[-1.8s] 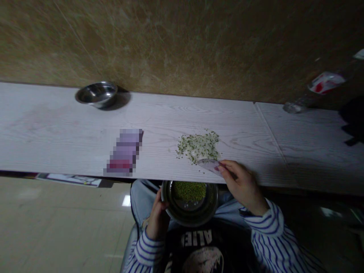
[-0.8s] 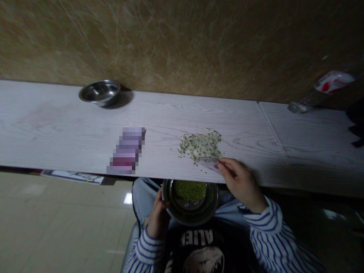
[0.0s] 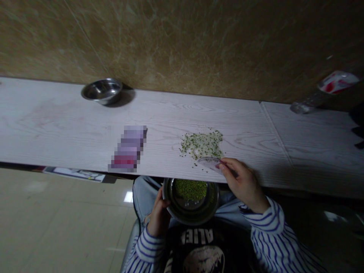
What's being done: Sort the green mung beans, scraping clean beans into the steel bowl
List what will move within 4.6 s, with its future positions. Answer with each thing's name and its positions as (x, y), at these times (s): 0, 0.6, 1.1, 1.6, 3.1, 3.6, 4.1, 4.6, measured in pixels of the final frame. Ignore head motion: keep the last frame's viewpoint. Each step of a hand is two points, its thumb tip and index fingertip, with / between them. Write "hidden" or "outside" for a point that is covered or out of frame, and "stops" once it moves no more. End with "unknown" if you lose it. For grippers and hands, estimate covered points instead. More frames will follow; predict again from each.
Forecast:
clear plastic protractor: (211, 163) (210, 165) (198, 166) (201, 164) (207, 158) (225, 163) (222, 168) (218, 167)
right hand: (221, 166)/(217, 162) (221, 168)/(217, 165) (209, 167)/(204, 164) (211, 167)/(207, 164) (219, 160)/(214, 157) (234, 166)/(232, 163) (233, 170)/(230, 166) (229, 169)/(226, 165)

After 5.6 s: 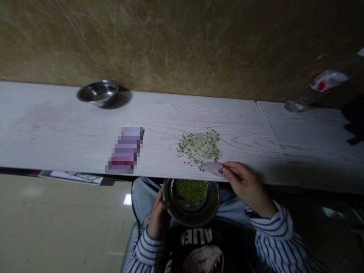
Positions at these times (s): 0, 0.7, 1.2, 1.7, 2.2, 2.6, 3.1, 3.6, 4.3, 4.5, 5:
steel bowl of green mung beans: (191, 200) (190, 200) (192, 201) (190, 200) (188, 199) (189, 200) (186, 199) (189, 200) (182, 198) (176, 198) (179, 200)
clear plastic protractor: (214, 168) (208, 167) (208, 167) (204, 164) (200, 161) (200, 162) (194, 162) (207, 166) (191, 164) (179, 170) (195, 165)
left hand: (169, 199)/(171, 183) (170, 200)/(171, 183) (170, 200)/(172, 184) (168, 201)/(169, 184) (167, 200)/(167, 185) (166, 200)/(167, 185) (164, 201)/(165, 185) (167, 199)/(168, 184) (160, 201)/(161, 185) (153, 202)/(154, 185) (156, 201)/(158, 185)
right hand: (224, 170)/(221, 166) (219, 169)/(215, 166) (218, 169)/(215, 165) (214, 165)/(210, 162) (210, 162)/(206, 160) (210, 163)/(206, 160) (205, 162)/(200, 161) (217, 168)/(214, 165) (201, 166)/(198, 162) (189, 170)/(185, 168) (206, 168)/(203, 164)

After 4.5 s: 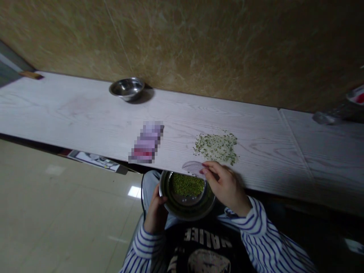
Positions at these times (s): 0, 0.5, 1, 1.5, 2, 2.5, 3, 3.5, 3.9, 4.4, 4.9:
steel bowl of green mung beans: (188, 195) (190, 197) (197, 196) (199, 198) (198, 199) (195, 199) (197, 199) (201, 202) (201, 200) (201, 200) (204, 201)
clear plastic protractor: (195, 168) (210, 166) (223, 149) (221, 142) (217, 136) (201, 129) (199, 145) (207, 152) (214, 158) (218, 165) (236, 166)
left hand: (166, 195)/(167, 179) (169, 194)/(171, 180) (175, 192)/(177, 178) (178, 193)/(180, 180) (176, 193)/(177, 179) (173, 195)/(174, 181) (175, 196)/(176, 182) (180, 196)/(181, 182) stops
right hand: (205, 170)/(200, 167) (221, 170)/(219, 165) (233, 153)/(229, 150) (230, 146)/(227, 143) (227, 138)/(223, 135) (206, 126)/(203, 125) (203, 138)/(200, 139) (215, 146)/(209, 147) (226, 160)/(220, 157) (232, 168)/(226, 164) (248, 170)/(243, 166)

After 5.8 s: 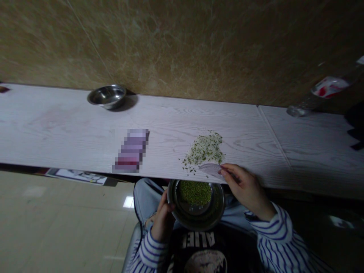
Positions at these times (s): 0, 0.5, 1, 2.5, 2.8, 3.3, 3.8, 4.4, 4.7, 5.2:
clear plastic protractor: (212, 170) (210, 168) (210, 169) (206, 172) (207, 168) (205, 167) (203, 168) (197, 173) (199, 171) (200, 171)
right hand: (224, 171)/(219, 167) (221, 169)/(217, 165) (221, 170)/(217, 167) (216, 173)/(212, 170) (216, 170)/(212, 166) (215, 167)/(211, 164) (213, 169)/(209, 165) (208, 172)/(203, 169) (209, 172)/(205, 169) (210, 174)/(206, 170)

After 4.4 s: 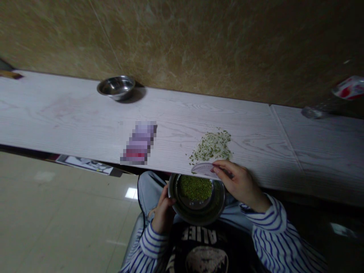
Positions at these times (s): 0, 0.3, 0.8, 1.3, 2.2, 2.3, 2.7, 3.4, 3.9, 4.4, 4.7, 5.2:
steel bowl of green mung beans: (197, 198) (196, 198) (194, 197) (195, 198) (194, 198) (194, 198) (193, 198) (192, 198) (193, 198) (190, 197) stops
clear plastic protractor: (204, 169) (206, 168) (206, 168) (209, 167) (202, 166) (201, 166) (205, 160) (205, 165) (207, 168) (200, 160) (196, 162) (195, 164)
left hand: (174, 198)/(176, 181) (174, 197)/(175, 181) (173, 197)/(174, 182) (173, 198)/(174, 183) (172, 197)/(174, 183) (172, 198)/(173, 183) (171, 198)/(173, 182) (169, 198)/(171, 182) (171, 197)/(172, 182) (168, 197)/(169, 182) stops
right hand: (215, 169)/(209, 166) (216, 170)/(212, 166) (217, 172)/(213, 167) (219, 170)/(215, 166) (213, 169)/(209, 165) (214, 168)/(210, 164) (215, 164)/(211, 159) (216, 168)/(212, 164) (216, 170)/(213, 166) (209, 163)/(206, 158) (207, 163)/(202, 159) (205, 164)/(200, 160)

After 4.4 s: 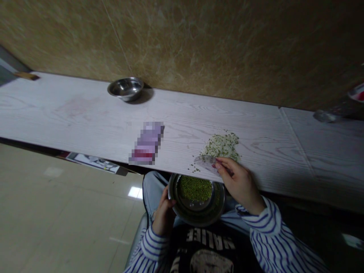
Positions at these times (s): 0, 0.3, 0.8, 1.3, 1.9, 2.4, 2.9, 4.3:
clear plastic protractor: (207, 162) (204, 164) (202, 166) (197, 172) (209, 164) (224, 157) (193, 157) (234, 150)
right hand: (217, 165)/(214, 161) (215, 166)/(210, 161) (213, 166)/(208, 163) (209, 171)/(203, 168) (217, 168)/(213, 162) (232, 163)/(231, 157) (200, 164)/(197, 155) (242, 156)/(240, 149)

